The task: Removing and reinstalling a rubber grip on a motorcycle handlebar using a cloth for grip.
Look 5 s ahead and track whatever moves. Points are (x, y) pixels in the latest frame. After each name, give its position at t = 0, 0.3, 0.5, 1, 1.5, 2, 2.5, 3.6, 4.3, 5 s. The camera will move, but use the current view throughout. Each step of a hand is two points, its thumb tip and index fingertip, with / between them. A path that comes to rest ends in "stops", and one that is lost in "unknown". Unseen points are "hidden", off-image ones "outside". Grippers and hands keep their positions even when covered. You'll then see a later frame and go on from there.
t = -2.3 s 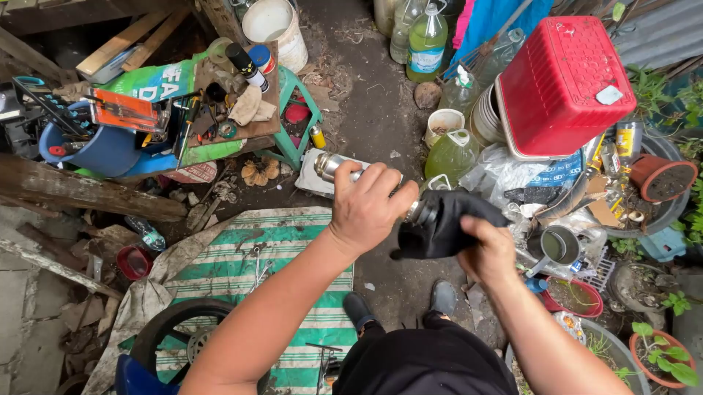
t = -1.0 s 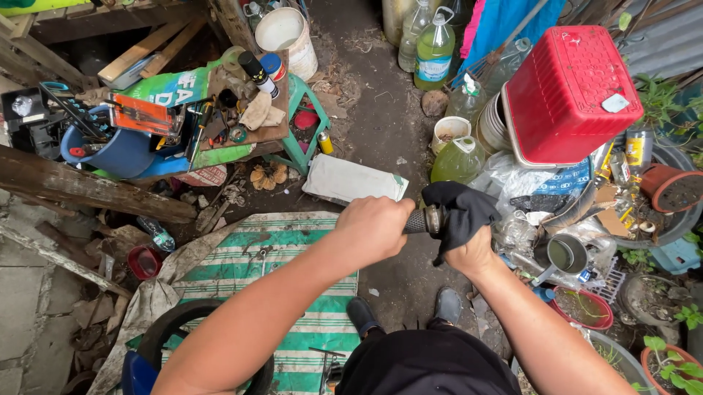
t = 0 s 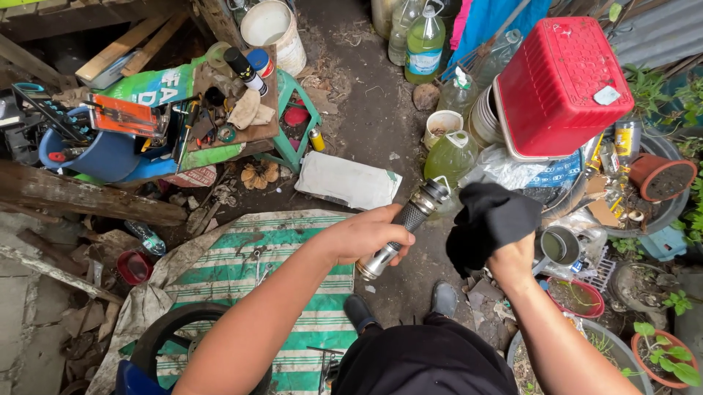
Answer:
black and silver motorcycle handlebar grip: (404, 227) (409, 219) (397, 219) (402, 219) (398, 225) (404, 228) (412, 235) (426, 242) (431, 252) (439, 242)
black cloth: (490, 223) (478, 212) (468, 248) (467, 217) (467, 252) (448, 236) (454, 229) (453, 238) (462, 246) (462, 243)
left hand: (411, 244)/(414, 235) (416, 239)/(406, 223) (402, 235)/(391, 219) (406, 236)/(397, 224) (405, 242)/(392, 225) (406, 243)/(395, 229) (419, 250)/(408, 239) (436, 258)/(414, 235) (444, 265)/(439, 256) (449, 257)/(437, 247)
right hand: (455, 217)/(453, 207) (455, 216)/(452, 207) (486, 231)/(484, 233) (479, 210)/(486, 196) (481, 254)/(448, 244) (455, 234)/(451, 216) (458, 212)/(446, 210) (445, 215)/(454, 217) (460, 219)/(474, 221) (462, 210)/(473, 211)

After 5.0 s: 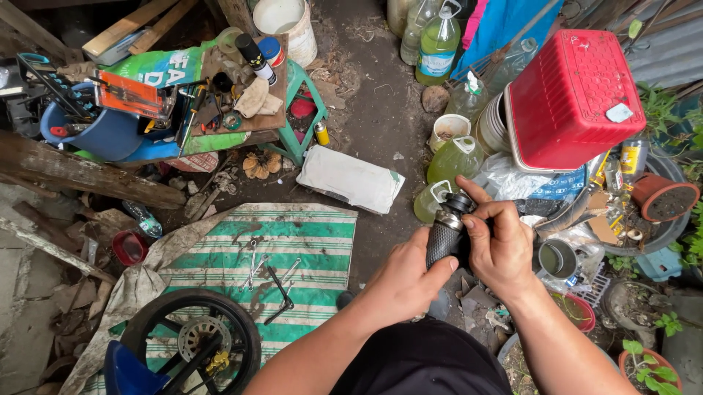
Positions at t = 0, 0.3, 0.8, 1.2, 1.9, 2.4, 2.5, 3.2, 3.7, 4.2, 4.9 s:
black and silver motorcycle handlebar grip: (442, 245) (435, 245) (442, 248) (440, 250) (449, 265) stops
black cloth: (466, 247) (474, 244) (469, 249) (466, 255) (487, 272) (475, 275) (475, 276) (475, 278) (480, 276) (485, 281) (478, 278)
left hand: (451, 261)/(439, 249) (446, 261)/(437, 257) (452, 266)/(438, 248) (446, 269)/(435, 236) (448, 294)/(459, 257) (448, 286)/(434, 237) (450, 290)/(437, 241) (451, 286)/(437, 234) (458, 284)/(441, 255) (461, 291)/(445, 267) (458, 282)/(443, 253)
right hand: (468, 214)/(480, 216) (489, 213)/(496, 217) (464, 220)/(471, 220) (472, 227)/(467, 223) (495, 242)/(496, 229) (476, 239)/(476, 223) (479, 243)/(474, 224) (483, 239)/(478, 226) (486, 244)/(474, 229) (487, 246)/(476, 239) (479, 239)/(472, 227)

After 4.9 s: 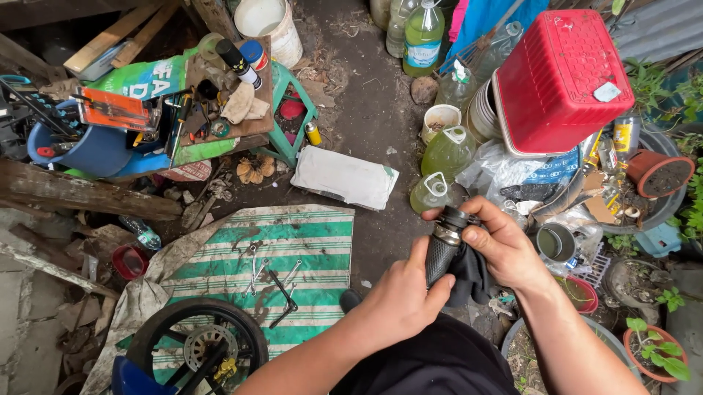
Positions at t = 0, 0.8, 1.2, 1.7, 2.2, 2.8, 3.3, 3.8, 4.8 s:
black and silver motorcycle handlebar grip: (439, 258) (441, 256) (428, 247) (396, 255) (392, 261) (397, 270) (399, 281) (404, 284) (424, 263)
black cloth: (469, 273) (474, 273) (455, 267) (482, 260) (447, 252) (441, 253) (453, 259) (456, 265) (456, 268)
left hand: (449, 278)/(434, 249) (457, 283)/(439, 252) (434, 261)/(424, 232) (385, 244)/(426, 243) (377, 244)/(424, 257) (389, 248)/(431, 264) (393, 257)/(430, 280) (400, 262)/(434, 286) (430, 274)/(425, 269)
right hand: (467, 234)/(460, 222) (469, 232)/(463, 225) (449, 222)/(444, 189) (482, 257)/(468, 236) (467, 229)/(448, 221) (448, 228)/(437, 223) (447, 236)/(450, 231) (452, 243)/(458, 240) (455, 237)/(461, 230)

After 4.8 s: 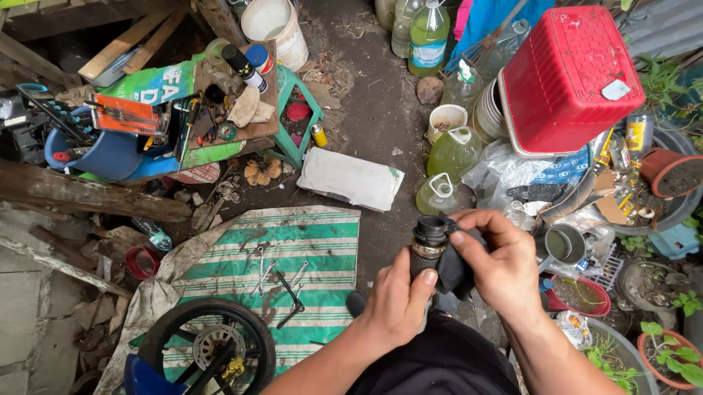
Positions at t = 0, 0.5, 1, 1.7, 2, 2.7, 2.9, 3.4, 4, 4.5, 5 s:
black and silver motorcycle handlebar grip: (424, 261) (422, 250) (408, 234) (396, 246) (393, 225) (382, 215) (386, 222) (403, 244) (408, 250) (419, 266) (414, 267)
black cloth: (457, 267) (448, 257) (424, 228) (446, 244) (442, 242) (435, 247) (451, 240) (439, 224) (438, 236) (456, 256) (452, 278)
left hand: (430, 272)/(426, 267) (432, 261)/(419, 244) (412, 248)/(400, 230) (404, 244)/(416, 230) (423, 239)/(406, 221) (406, 230)/(396, 213) (412, 233)/(399, 219) (416, 259)/(409, 242) (420, 266)/(403, 241) (426, 283)/(411, 263) (417, 286)/(406, 268)
right hand: (456, 235)/(461, 229) (452, 225)/(468, 209) (425, 232)/(435, 217) (472, 222)/(466, 219) (464, 216)/(456, 215) (439, 253)/(449, 252) (459, 230)/(474, 218) (435, 219)/(442, 215) (438, 222)/(441, 207) (455, 246)/(462, 240) (433, 255)/(447, 252)

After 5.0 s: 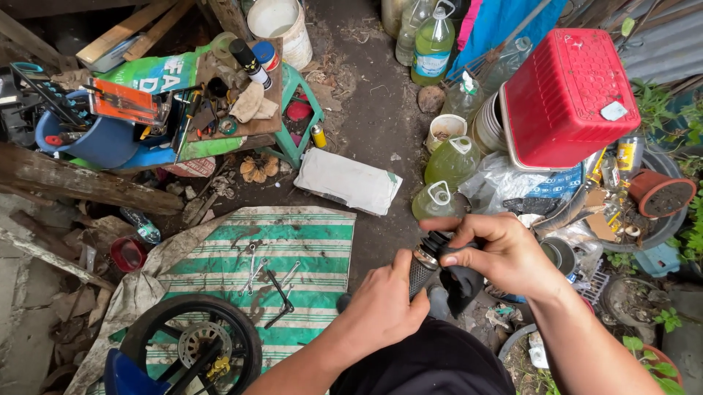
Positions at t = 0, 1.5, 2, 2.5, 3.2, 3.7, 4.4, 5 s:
black and silver motorcycle handlebar grip: (421, 272) (424, 280) (430, 290) (435, 278) (432, 287) (435, 296) (433, 272) (429, 268)
black cloth: (461, 284) (460, 290) (468, 291) (462, 293) (470, 289) (476, 292) (470, 265) (457, 270)
left hand: (423, 291)/(412, 272) (426, 301)/(416, 277) (436, 311)/(443, 289) (435, 297)/(425, 274) (441, 305)/(427, 284) (447, 315)/(446, 294) (444, 292)/(432, 250) (441, 288)/(416, 244)
right hand: (443, 261)/(457, 259) (452, 261)/(472, 259) (467, 269)/(485, 261) (470, 265)/(486, 254) (466, 268)/(481, 259) (474, 273)/(489, 260) (478, 253)/(480, 248) (464, 249)/(455, 243)

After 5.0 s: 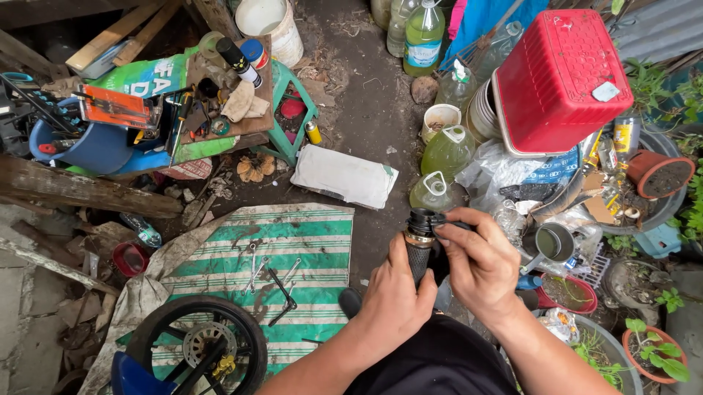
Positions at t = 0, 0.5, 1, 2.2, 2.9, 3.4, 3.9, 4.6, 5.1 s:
black and silver motorcycle handlebar grip: (417, 256) (423, 259) (421, 260) (451, 294) (425, 260) (421, 256) (428, 255) (434, 266) (436, 249)
black cloth: (442, 255) (453, 259) (447, 262) (427, 252) (457, 239) (450, 254) (450, 247) stops
left hand: (430, 274)/(404, 232) (429, 278)/(406, 238) (429, 282)/(405, 241) (465, 310)/(471, 292) (442, 272)/(439, 250) (436, 270)/(421, 249) (441, 274)/(423, 244) (453, 281)/(445, 262) (447, 267)/(432, 240)
right hand: (448, 233)/(439, 229) (448, 242)/(464, 234) (434, 245)/(425, 218) (456, 207)/(442, 210) (447, 230)/(464, 226) (454, 224)/(455, 222) (459, 226)/(463, 221) (468, 229)/(466, 221) (469, 222)/(469, 217)

